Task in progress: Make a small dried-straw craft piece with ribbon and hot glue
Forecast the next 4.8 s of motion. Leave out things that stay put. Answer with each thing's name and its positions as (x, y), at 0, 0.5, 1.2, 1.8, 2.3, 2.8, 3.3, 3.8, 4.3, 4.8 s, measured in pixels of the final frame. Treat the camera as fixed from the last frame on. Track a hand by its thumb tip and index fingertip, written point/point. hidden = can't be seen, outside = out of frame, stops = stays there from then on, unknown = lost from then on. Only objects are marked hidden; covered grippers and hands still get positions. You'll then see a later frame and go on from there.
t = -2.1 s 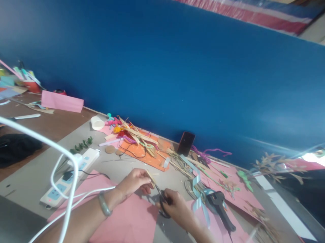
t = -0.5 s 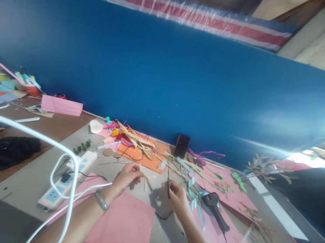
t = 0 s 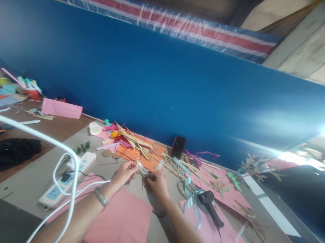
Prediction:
black-handled scissors: (148, 174) (153, 173) (166, 156) (161, 174) (155, 177) (156, 177) (156, 176) (154, 171) (159, 166) (157, 172)
small dried straw piece: (140, 167) (138, 167) (139, 166) (146, 175) (149, 180) stops
left hand: (139, 168)/(136, 169) (139, 167)/(136, 170) (141, 166)/(138, 172) (146, 171)/(145, 174) (150, 178)/(147, 187) (147, 175)/(147, 174) (149, 187)/(149, 177) (147, 187)/(144, 187) (145, 193)/(140, 193) (123, 225)/(131, 209)
right hand: (149, 177)/(152, 183) (156, 178)/(161, 184) (163, 162)/(160, 164) (153, 178)/(156, 182) (150, 182)/(153, 188) (151, 181)/(151, 185) (150, 181)/(149, 184) (148, 177)/(149, 182) (153, 170)/(154, 173) (151, 175)/(152, 179)

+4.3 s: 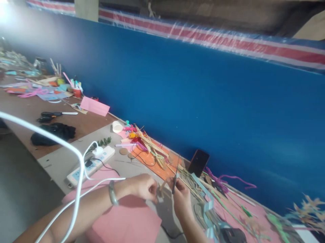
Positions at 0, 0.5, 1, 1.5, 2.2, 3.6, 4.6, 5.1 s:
black-handled scissors: (175, 177) (172, 183) (173, 184) (170, 185) (174, 185) (181, 195) (170, 199) (170, 198)
small dried straw piece: (161, 188) (163, 190) (162, 188) (161, 189) (165, 189) (164, 191) (167, 184) (166, 184)
left hand: (157, 202)/(152, 200) (130, 229)/(140, 214) (161, 185)/(159, 193) (162, 192)/(158, 195) (169, 190)/(162, 192) (167, 186)/(164, 186) stops
right hand: (168, 179)/(168, 183) (165, 185)/(166, 190) (165, 187)/(165, 194) (163, 188)/(165, 195) (167, 187)/(168, 196) (173, 200)/(173, 202) (170, 213)/(176, 214) (169, 212)/(178, 214)

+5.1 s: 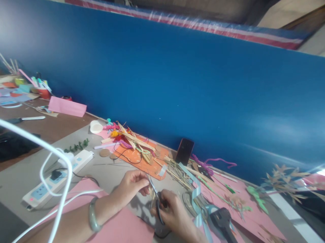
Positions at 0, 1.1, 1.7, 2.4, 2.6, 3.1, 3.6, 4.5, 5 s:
black-handled scissors: (156, 194) (159, 195) (166, 190) (165, 189) (162, 194) (157, 194) (157, 194) (158, 195) (162, 194)
small dried straw piece: (149, 180) (150, 182) (155, 195) (156, 194) (150, 181) (143, 175) (144, 175) (143, 173) (152, 188)
left hand: (149, 181)/(149, 183) (151, 180)/(148, 184) (154, 198)/(154, 200) (155, 189)/(152, 193) (150, 182)/(149, 183) (147, 181)/(147, 180) (148, 181)/(148, 182) (147, 177)/(145, 183) (153, 192)/(152, 197)
right hand: (156, 208)/(164, 209) (157, 205)/(169, 208) (160, 198)/(161, 204) (160, 197)/(165, 204) (159, 200)/(166, 202) (157, 208)/(164, 208) (158, 209)/(165, 210) (158, 203)/(168, 208) (159, 204)/(167, 208)

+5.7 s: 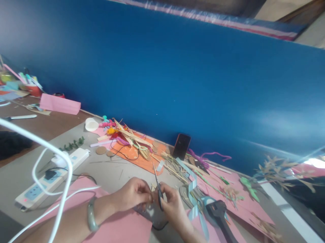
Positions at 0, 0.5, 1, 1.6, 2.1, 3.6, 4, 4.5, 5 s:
small dried straw piece: (152, 191) (148, 177) (146, 176) (145, 175) (152, 190) (141, 172) (141, 173) (142, 173) (148, 182)
left hand: (153, 198)/(151, 202) (147, 177)/(149, 181) (146, 175)/(147, 181) (146, 173)/(146, 181) (152, 191)/(150, 193) (143, 177)/(142, 178) (144, 178)/(143, 179) (145, 178)/(142, 179) (147, 177)/(147, 182)
right hand: (156, 195)/(160, 201) (151, 200)/(158, 201) (149, 200)/(158, 203) (150, 196)/(159, 205) (155, 191)/(158, 198) (157, 198)/(165, 199) (156, 200)/(164, 200) (159, 200)/(166, 201) (157, 191)/(164, 199)

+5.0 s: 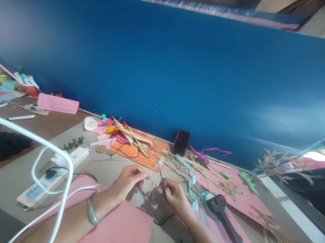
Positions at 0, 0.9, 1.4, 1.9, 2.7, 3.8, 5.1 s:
black-handled scissors: (162, 180) (159, 183) (155, 185) (156, 185) (159, 180) (157, 184) (155, 184)
small dried straw piece: (149, 178) (152, 185) (146, 172) (146, 174) (141, 175) (152, 185) (144, 171)
left hand: (147, 174)/(148, 179) (151, 181)/(149, 186) (145, 175)/(147, 180) (146, 174)/(147, 179) (136, 177)/(135, 182) (153, 185)/(152, 184) (145, 174)/(144, 176)
right hand: (158, 188)/(164, 195) (155, 191)/(160, 197) (155, 197)/(163, 197) (155, 196)/(165, 198) (165, 186)/(170, 192) (158, 191)/(161, 196) (153, 194)/(162, 196)

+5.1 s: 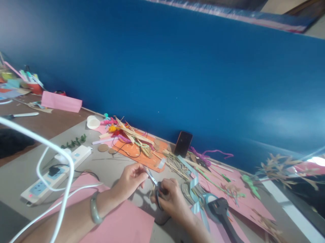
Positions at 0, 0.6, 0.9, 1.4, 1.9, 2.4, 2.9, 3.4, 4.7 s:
black-handled scissors: (156, 185) (157, 185) (157, 185) (158, 185) (158, 185) (164, 182) (160, 185) (162, 183) (157, 184)
small dried straw piece: (146, 171) (146, 171) (146, 171) (146, 171) (147, 172) (151, 182) (155, 189) (151, 182) (143, 167)
left hand: (147, 175)/(146, 176) (148, 174)/(147, 175) (147, 174)/(146, 175) (147, 175)/(146, 177) (148, 175)/(147, 176) (149, 180)/(147, 181) (154, 192)/(154, 195) (157, 189)/(154, 190) (148, 173)/(145, 176)
right hand: (154, 195)/(164, 197) (154, 195)/(166, 197) (156, 196)/(167, 197) (155, 197)/(167, 197) (156, 194)/(167, 198) (160, 188)/(170, 195) (160, 194)/(163, 199) (159, 191)/(162, 197) (154, 198)/(165, 198)

